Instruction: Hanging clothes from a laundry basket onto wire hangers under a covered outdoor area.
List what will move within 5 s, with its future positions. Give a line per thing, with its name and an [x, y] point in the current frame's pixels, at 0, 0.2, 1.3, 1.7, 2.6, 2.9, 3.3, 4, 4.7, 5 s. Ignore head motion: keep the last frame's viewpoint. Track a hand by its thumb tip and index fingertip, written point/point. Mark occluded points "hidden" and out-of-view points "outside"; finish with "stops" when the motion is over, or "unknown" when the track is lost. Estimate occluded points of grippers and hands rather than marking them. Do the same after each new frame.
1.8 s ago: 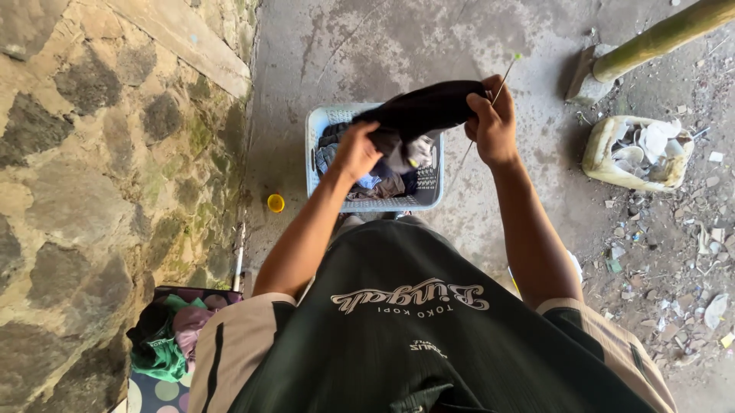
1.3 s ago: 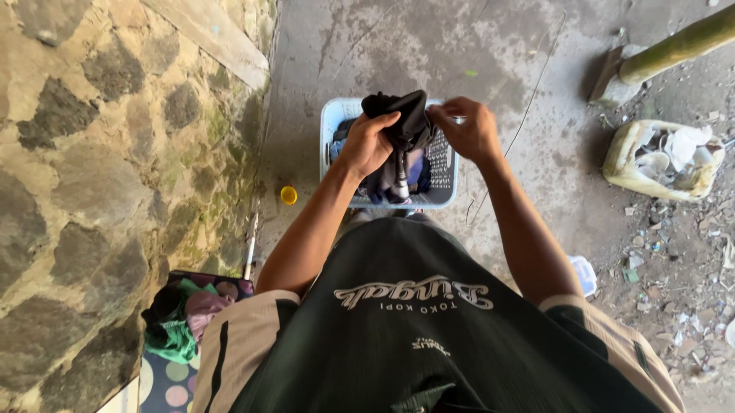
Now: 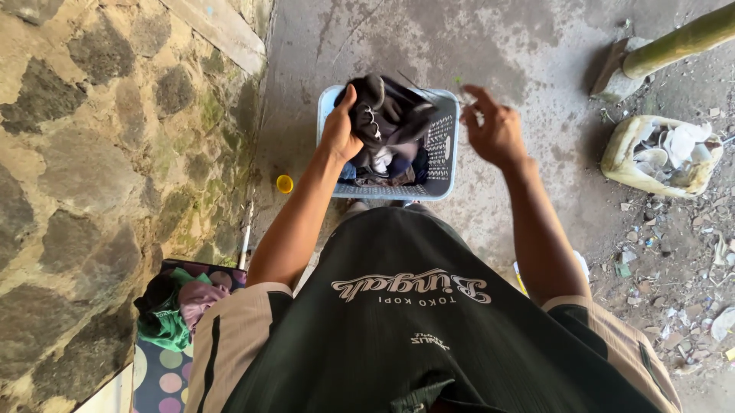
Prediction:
black printed long-sleeve shirt: [388, 124] [353, 116] [374, 108] [383, 106] [366, 104] [368, 105] [382, 99] [388, 96] [379, 114] [377, 111]
green-tipped wire hanger: [431, 94] [505, 109] [405, 94] [423, 81] [381, 46] [372, 63] [365, 62] [370, 60] [372, 86] [375, 78]
left hand: [349, 86]/[365, 89] [342, 78]/[352, 77] [389, 97]/[393, 98] [383, 99]/[376, 87] [350, 75]/[348, 91] [331, 78]/[331, 95] [323, 72]/[317, 95] [336, 76]/[329, 92] [338, 101]/[325, 119] [340, 89]/[328, 108]
right hand: [470, 104]/[463, 96] [483, 99]/[485, 109] [396, 80]/[386, 88] [404, 73]/[413, 99] [415, 104]/[400, 102] [459, 81]/[435, 79] [498, 85]/[482, 81] [499, 69]/[499, 56] [474, 116]/[454, 111] [470, 129]/[449, 107]

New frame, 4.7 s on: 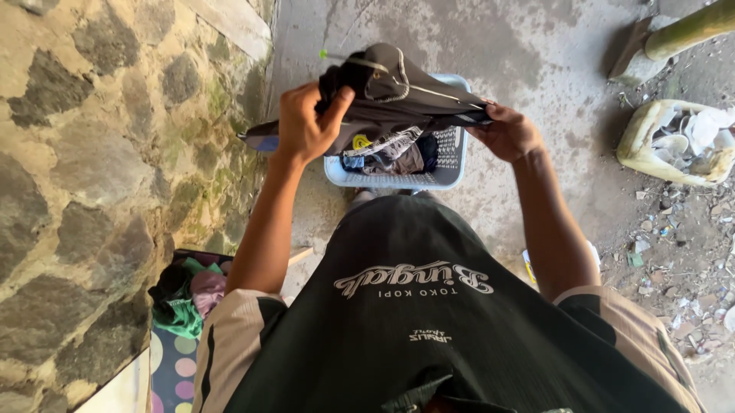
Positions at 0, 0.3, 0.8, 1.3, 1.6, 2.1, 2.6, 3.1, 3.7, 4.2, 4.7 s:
black printed long-sleeve shirt: [390, 106] [390, 104] [397, 100] [402, 91] [404, 92] [415, 99] [405, 107] [409, 114] [408, 115] [393, 101] [417, 131]
green-tipped wire hanger: [385, 78] [388, 70] [397, 70] [373, 54] [386, 65] [405, 95] [404, 81] [404, 97] [408, 99] [443, 85] [443, 89]
left hand: [349, 94]/[336, 112] [351, 82]/[339, 102] [360, 81]/[348, 101] [332, 65]/[328, 89] [342, 77]/[338, 91] [387, 101]/[373, 110] [374, 94]/[362, 104] [381, 108]/[371, 111] [394, 111]/[384, 126] [338, 89]/[346, 80] [342, 100]/[332, 85]
right hand: [490, 107]/[468, 101] [486, 121]/[464, 98] [488, 106]/[475, 103] [530, 88]/[486, 86] [507, 101]/[502, 96] [517, 87]/[521, 95] [496, 97]/[483, 107] [497, 110]/[494, 110] [447, 109]/[460, 78] [443, 84]/[437, 91] [441, 81]/[437, 91]

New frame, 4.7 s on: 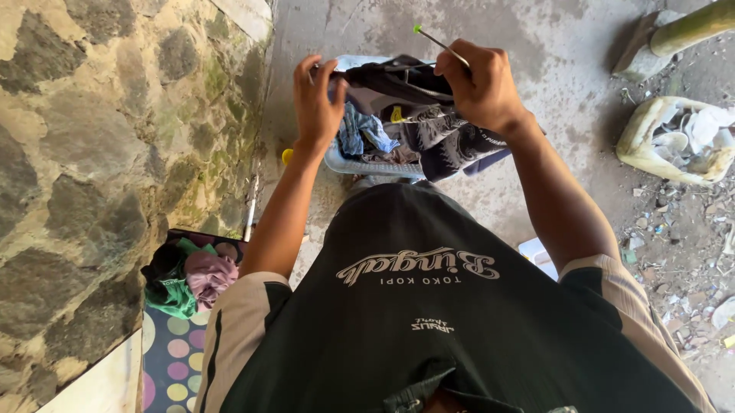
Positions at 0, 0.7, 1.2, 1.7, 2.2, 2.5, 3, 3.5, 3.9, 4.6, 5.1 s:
black printed long-sleeve shirt: [419, 112] [411, 95] [409, 96] [410, 99] [436, 103] [444, 95] [553, 117] [631, 280] outside outside outside
green-tipped wire hanger: [448, 67] [455, 67] [467, 63] [471, 68] [459, 58] [473, 40] [565, 70] [730, 268] outside outside hidden
left hand: [343, 79]/[333, 62] [352, 73]/[311, 55] [306, 60]/[309, 60] [303, 54]/[304, 63] [394, 77]/[389, 78] [402, 62]/[397, 61] [495, 54]/[493, 43] [651, 196]/[660, 188] outside outside unknown
right hand: [446, 57]/[441, 69] [461, 47]/[453, 63] [471, 41]/[463, 58] [459, 58]/[457, 72] [462, 52]/[467, 53] [520, 67]/[521, 74] [589, 113]/[596, 115] [665, 337]/[680, 334] outside outside unknown

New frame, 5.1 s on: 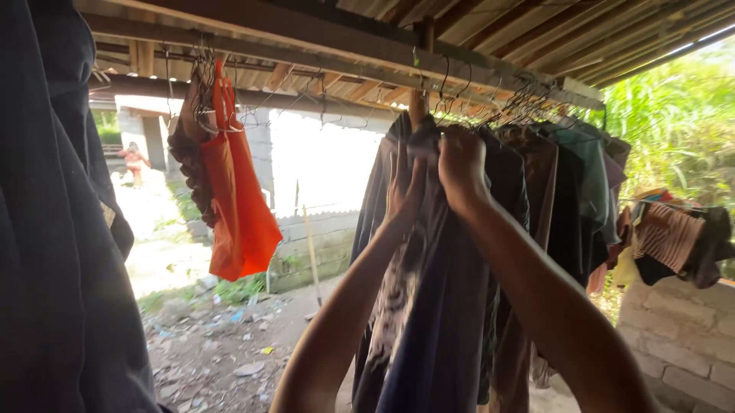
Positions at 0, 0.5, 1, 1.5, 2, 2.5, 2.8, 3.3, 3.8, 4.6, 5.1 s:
black printed long-sleeve shirt: [419, 281] [421, 252] [423, 264] [414, 283] [431, 271] [424, 218] stops
green-tipped wire hanger: [423, 115] [419, 70] [425, 94] [416, 96] stops
left hand: [419, 162]/[400, 140] [425, 125]/[429, 100] [438, 144]/[418, 123] [429, 189]/[410, 165] [420, 347]/[414, 318] [346, 286]/[336, 279] [323, 271]/[316, 264] [296, 257]/[292, 254] [320, 148]/[299, 133] [316, 114]/[331, 127] [303, 133]/[308, 135]
right hand: [446, 136]/[443, 150] [445, 83]/[440, 86] [446, 99]/[438, 103] [415, 149]/[423, 114] [325, 287]/[324, 252] [281, 233]/[293, 206] [301, 170]/[312, 148] [371, 116]/[374, 103] [312, 115]/[317, 113] [326, 104]/[326, 106] [339, 87]/[335, 82]

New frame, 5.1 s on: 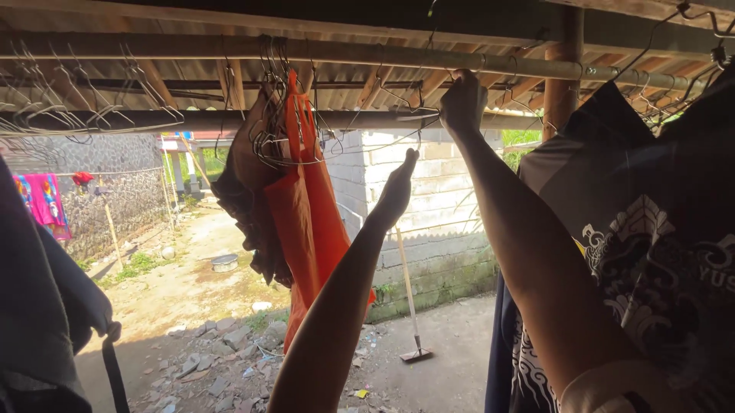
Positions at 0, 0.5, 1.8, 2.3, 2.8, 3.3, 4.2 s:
green-tipped wire hanger: [427, 101] [452, 195] hidden hidden hidden hidden hidden
left hand: [409, 151]/[413, 151] [441, 234]/[437, 228] unknown
right hand: [460, 78]/[454, 72] [453, 254]/[459, 243] unknown

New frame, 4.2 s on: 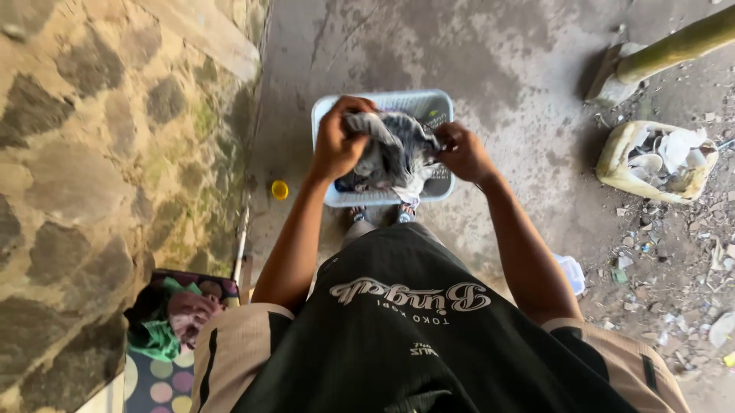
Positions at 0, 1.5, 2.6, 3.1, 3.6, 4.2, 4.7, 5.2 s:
green-tipped wire hanger: [442, 140] [459, 109] [485, 129] [482, 130] [432, 167] [395, 168] [388, 176] [398, 149]
dark brown garment: [354, 180] [354, 180] [354, 180] [354, 180] [354, 180] [354, 180] [351, 156] [360, 132]
left hand: [367, 137]/[370, 118] [386, 141]/[379, 125] [380, 136]/[372, 123] [385, 142]/[380, 129] [386, 190]/[381, 185] [358, 183]/[350, 178] [352, 161]/[347, 155] [359, 160]/[358, 157]
right hand: [431, 155]/[432, 135] [435, 140]/[454, 125] [464, 130]/[462, 121] [451, 130]/[463, 132] [424, 167]/[422, 172] [386, 161]/[387, 160] [378, 169]/[381, 166] [378, 164]/[395, 137]

